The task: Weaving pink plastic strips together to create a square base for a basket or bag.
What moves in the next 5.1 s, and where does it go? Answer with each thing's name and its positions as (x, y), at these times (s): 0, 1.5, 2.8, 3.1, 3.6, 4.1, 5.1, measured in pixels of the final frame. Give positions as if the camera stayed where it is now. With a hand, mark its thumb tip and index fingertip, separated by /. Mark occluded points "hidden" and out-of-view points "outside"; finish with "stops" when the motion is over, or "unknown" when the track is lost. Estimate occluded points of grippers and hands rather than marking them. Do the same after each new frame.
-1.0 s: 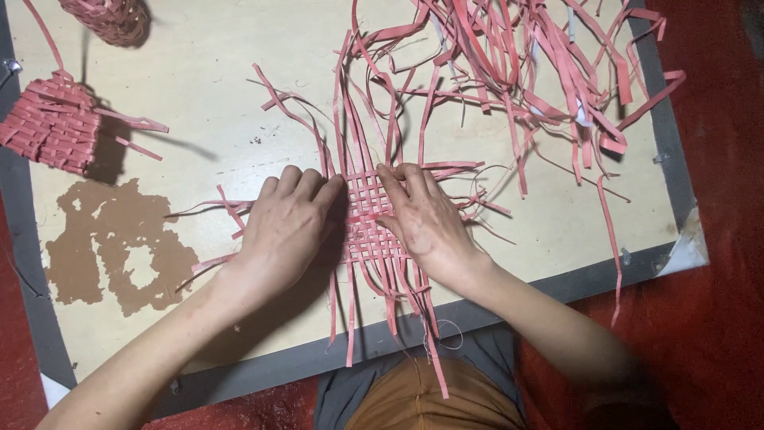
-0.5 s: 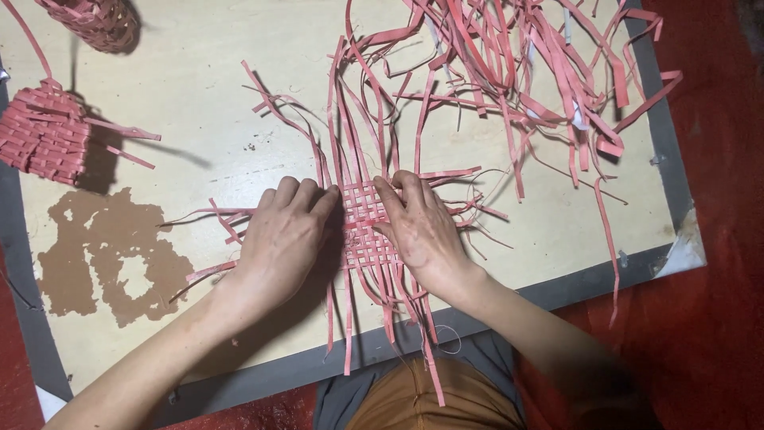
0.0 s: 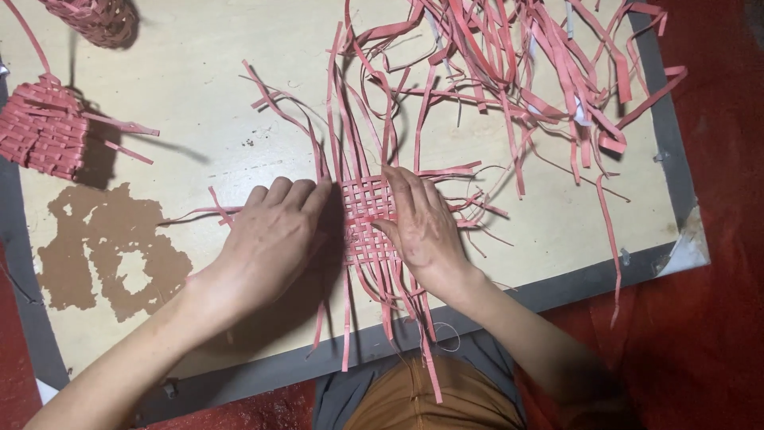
pink woven strip base: (364, 221) (370, 220) (378, 220) stops
left hand: (313, 233)/(323, 190) (327, 213)/(334, 186) (321, 237)/(342, 190) (363, 219)/(385, 185) (370, 221)/(386, 191) (362, 223)/(392, 193) (366, 225)/(402, 198)
right hand: (373, 220)/(382, 165) (376, 222)/(383, 189) (410, 210)/(399, 169) (429, 176)/(423, 169) (426, 169)/(426, 166) (426, 180)/(431, 180) (411, 167)/(393, 151)

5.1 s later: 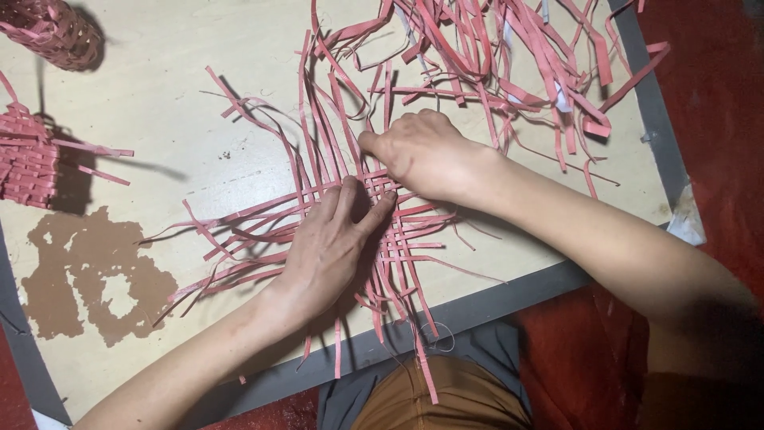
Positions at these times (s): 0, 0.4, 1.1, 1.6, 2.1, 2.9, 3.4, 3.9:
left hand: (350, 228)/(386, 198) (354, 227)/(388, 201) (341, 235)/(389, 192) (343, 234)/(391, 191) (352, 228)/(389, 199) (352, 222)/(370, 172) (362, 225)/(368, 183) (358, 228)/(362, 176)
right hand: (394, 165)/(376, 150) (367, 136)/(367, 140) (375, 154)/(390, 161) (387, 150)/(402, 167) (398, 159)/(395, 159) (409, 164)/(397, 163) (409, 164)/(404, 159) (404, 199)/(400, 171)

